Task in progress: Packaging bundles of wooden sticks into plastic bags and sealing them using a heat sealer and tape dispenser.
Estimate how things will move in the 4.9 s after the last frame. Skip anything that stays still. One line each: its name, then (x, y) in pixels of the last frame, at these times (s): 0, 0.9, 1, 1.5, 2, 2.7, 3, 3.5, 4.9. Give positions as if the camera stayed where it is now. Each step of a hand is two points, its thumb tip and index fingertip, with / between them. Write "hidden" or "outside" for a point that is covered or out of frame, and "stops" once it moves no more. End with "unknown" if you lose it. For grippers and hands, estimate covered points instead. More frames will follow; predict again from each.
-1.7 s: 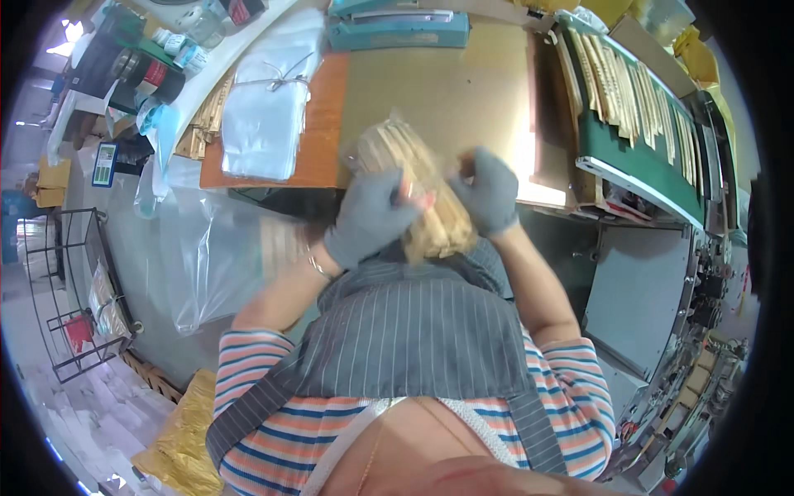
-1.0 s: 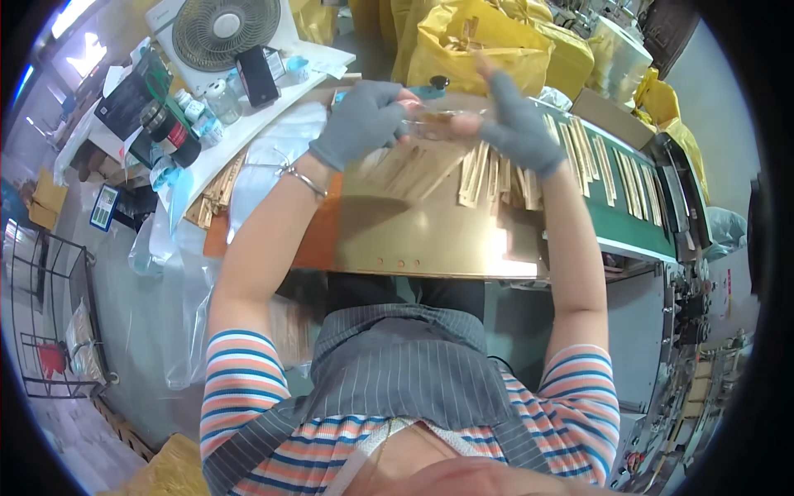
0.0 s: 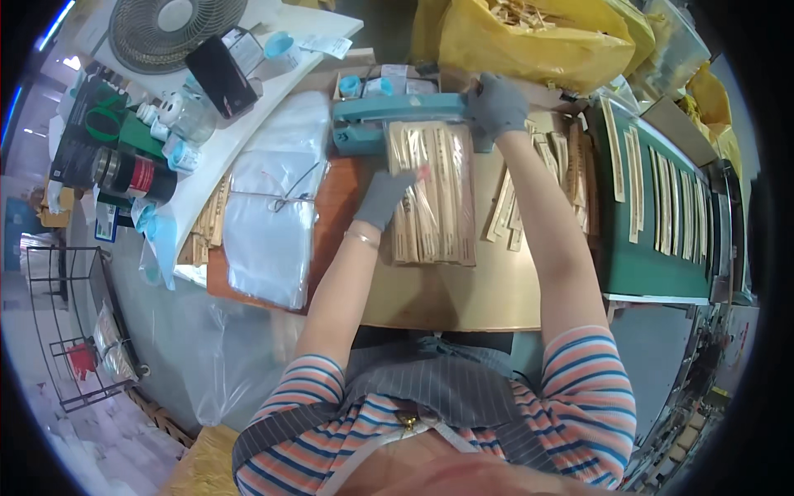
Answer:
clear bag filled with wrapped sticks: (432, 192) (385, 219) stops
small clear plastic bag: hidden (281, 265) (280, 262) (394, 286) (423, 176) (440, 171) (437, 173) (458, 177) (485, 311)
bundle of paper-wrapped sticks: (537, 184) (537, 184) (537, 184) (537, 184) (533, 182) (532, 189) (515, 188) (506, 210) (455, 357)
left hand: (421, 180)/(418, 178) (271, 256)/(266, 254) (259, 257)/(257, 258) (368, 276)/(386, 268) (447, 209)/(435, 176) (520, 184)/(478, 159) (513, 174)/(472, 158) (523, 197)/(514, 180) (426, 349)/(415, 336)
right hand: (476, 89)/(482, 93) (466, 308)/(475, 276) (453, 297)/(458, 273) (429, 259)/(439, 260) (547, 175)/(582, 156) (571, 173)/(593, 169) (550, 159)/(563, 173) (529, 188)/(508, 180) (509, 343)/(470, 310)

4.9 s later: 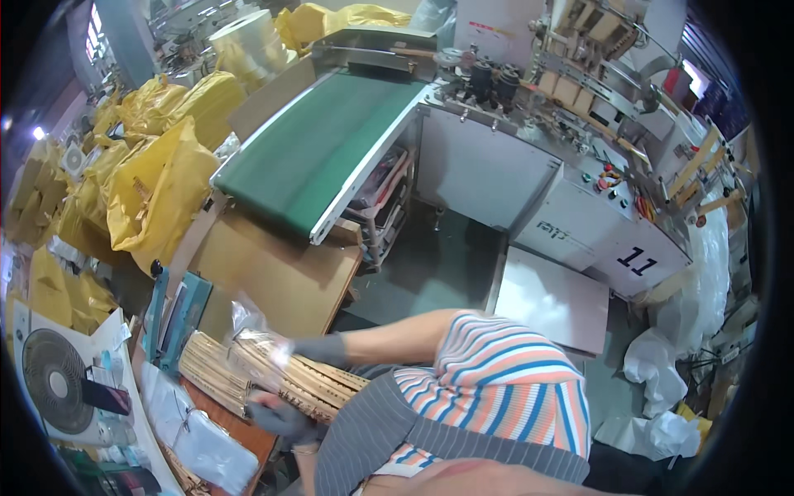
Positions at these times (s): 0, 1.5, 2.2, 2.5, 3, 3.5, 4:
clear bag filled with wrapped sticks: (215, 371) (215, 371) (215, 371) (215, 371) (253, 401) outside outside
small clear plastic bag: (257, 345) (191, 336) (215, 342) (213, 346) (216, 372) outside outside
bundle of paper-wrapped sticks: (301, 378) (197, 342) (217, 343) (215, 347) (218, 372) outside outside
left hand: (273, 395)/(274, 398) (156, 318)/(138, 306) (190, 336)/(197, 336) (193, 337)/(194, 340) (194, 386)/(195, 385) outside outside
right hand: (270, 338)/(249, 354) (175, 287)/(183, 282) (169, 269)/(175, 264) (172, 273)/(179, 269) (216, 367)/(221, 358) outside outside

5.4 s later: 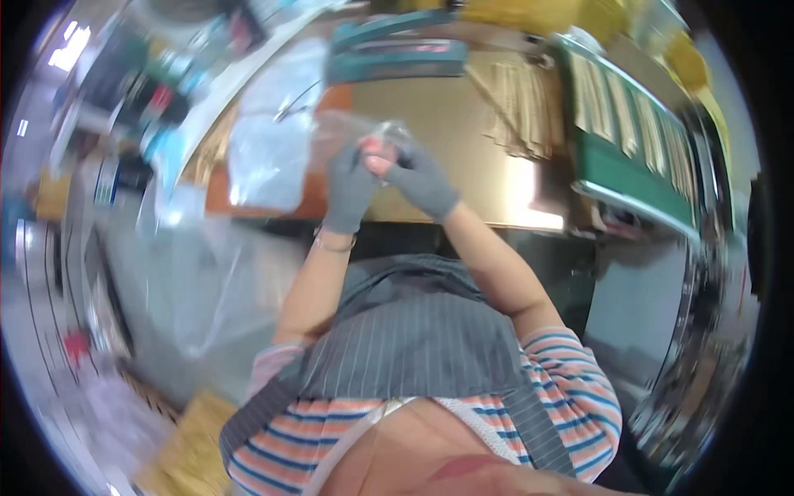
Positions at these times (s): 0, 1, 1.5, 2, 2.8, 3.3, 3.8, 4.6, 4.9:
small clear plastic bag: (362, 136) (416, 148) (354, 124) (404, 101) (406, 102) (432, 117) (379, 193) (363, 139) (356, 116)
bundle of paper-wrapped sticks: (524, 108) (524, 108) (516, 90) (504, 101) (511, 110) (512, 115) (455, 185) (440, 104) (412, 142)
left hand: (364, 146)/(368, 149) (389, 134)/(405, 144) (335, 106)/(350, 90) (472, 117)/(453, 95) (471, 125)/(455, 98) (505, 105)/(468, 95) (452, 224)/(444, 190) (423, 139)/(404, 78) (421, 178)/(420, 126)
right hand: (382, 162)/(389, 162) (461, 138)/(460, 145) (482, 97)/(506, 76) (542, 77)/(554, 71) (634, 142)/(639, 134) (522, 86)/(542, 103) (448, 210)/(447, 193) (433, 125)/(431, 88) (396, 150)/(421, 85)

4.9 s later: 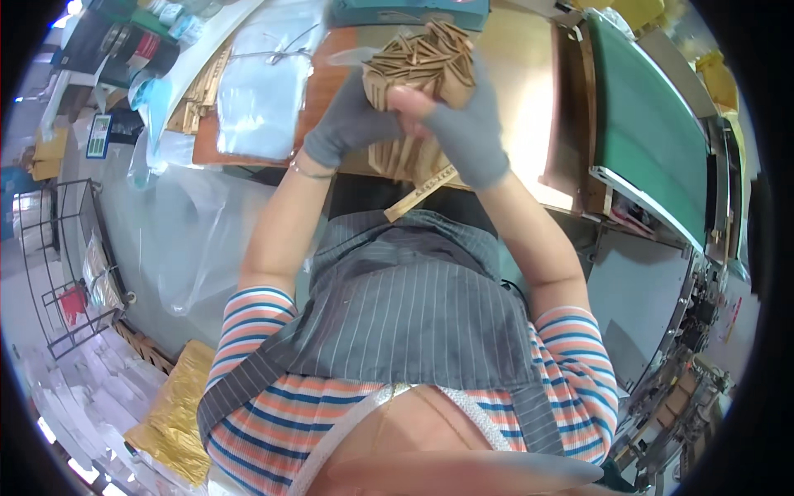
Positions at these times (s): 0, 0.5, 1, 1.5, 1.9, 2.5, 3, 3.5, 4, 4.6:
teal heat sealer: (407, 11) (407, 11) (407, 11) (407, 11) (407, 11) (407, 11) (407, 11) outside stops
small clear plastic bag: (354, 58) (375, 123) (383, 130) (342, 96) (376, 55) (450, 66) (425, 57) (421, 45) (417, 48) (353, 84)
bundle of paper-wrapped sticks: (418, 93) (402, 230) (387, 163) (346, 102) (380, 52) (447, 77) (425, 65) (421, 46) (417, 49) (353, 84)
single paper-wrapped stick: (424, 190) (424, 190) (424, 190) (398, 222) hidden hidden hidden hidden hidden hidden
left hand: (426, 135)/(429, 75) (363, 95)/(391, 64) (379, 183)/(351, 189) (359, 106)/(336, 113) (320, 21)/(311, 16) (401, 5)/(407, 1) (441, 51)/(436, 35) (410, 18)/(413, 26) (410, 28)/(411, 28) (262, 118)/(254, 119)
right hand: (398, 101)/(435, 29) (401, 111)/(367, 97) (412, 183)/(413, 177) (421, 196)/(419, 211) (412, 11)/(421, 4) (532, 25)/(526, 27) outside/(476, 2) outside outside (466, 150)/(479, 126)

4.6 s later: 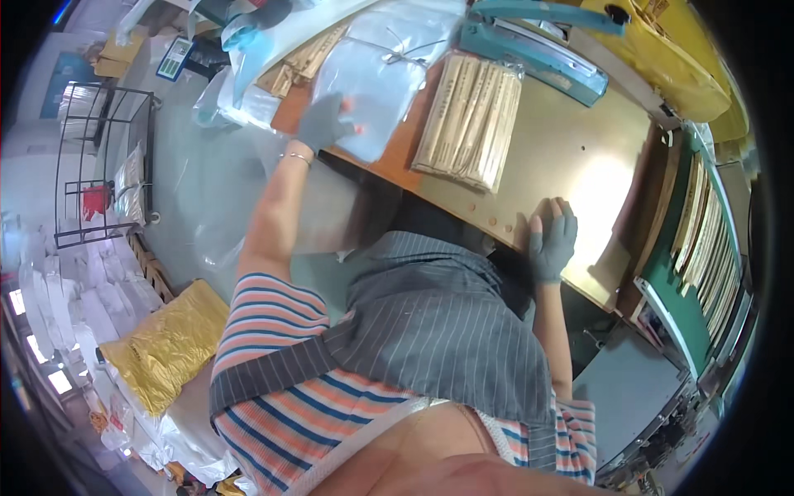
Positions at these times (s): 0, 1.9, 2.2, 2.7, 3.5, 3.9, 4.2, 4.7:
small clear plastic bag: hidden (520, 98) (521, 95) (535, 104) (542, 114) (547, 118) (550, 115) (546, 121)
bundle of paper-wrapped sticks: (707, 242) (623, 164) (636, 186) (641, 206) (610, 178) (611, 172) (595, 174) (585, 184)
left hand: (361, 110)/(351, 107) (569, 138)/(553, 111) (562, 143)/(558, 114) (576, 148)/(567, 127) (593, 177)/(582, 137) (615, 150)/(586, 125) (622, 138)/(595, 130) (614, 161)/(582, 125)
right hand: (539, 218)/(558, 200) (618, 154)/(633, 156) (679, 203)/(700, 212) (687, 260)/(703, 280) (702, 254)/(705, 239) (651, 150)/(661, 166) (618, 139)/(601, 140) (606, 163)/(608, 166)

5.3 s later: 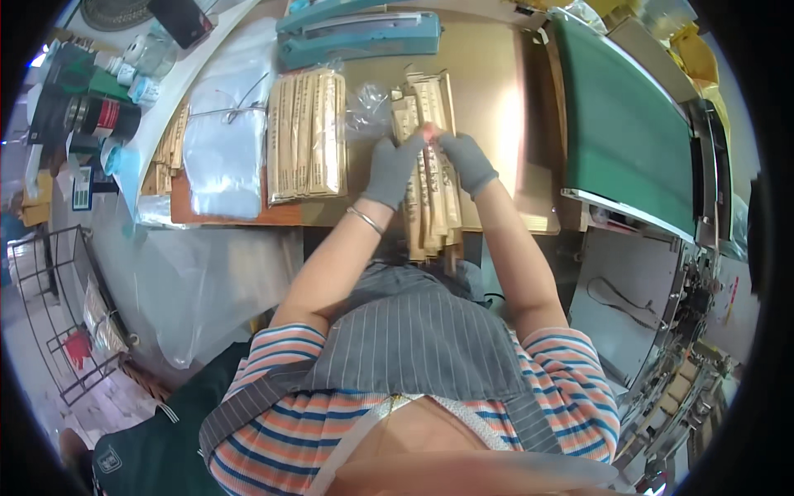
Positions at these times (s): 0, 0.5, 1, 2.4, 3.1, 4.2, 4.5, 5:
small clear plastic bag: (367, 109) (387, 2) (397, 53) (400, 111) (401, 242) (429, 104) (375, 118) (443, 121)
bundle of paper-wrapped sticks: (428, 167) (468, 66) (407, 177) (437, 268) (409, 255) (420, 126) (375, 131) (443, 121)
left hand: (430, 134)/(421, 135) (440, 154)/(378, 28) (416, 185)/(426, 140) (395, 77)/(389, 82) (418, 274)/(388, 273) (366, 42)/(381, 37) (363, 55)/(364, 7) (397, 73)/(414, 90)
right hand: (431, 131)/(435, 147) (437, 142)/(444, 69) (393, 148)/(426, 57) (482, 187)/(454, 128) (443, 232)/(452, 219) (528, 44)/(535, 27) (428, 20)/(446, 20) (425, 88)/(409, 86)

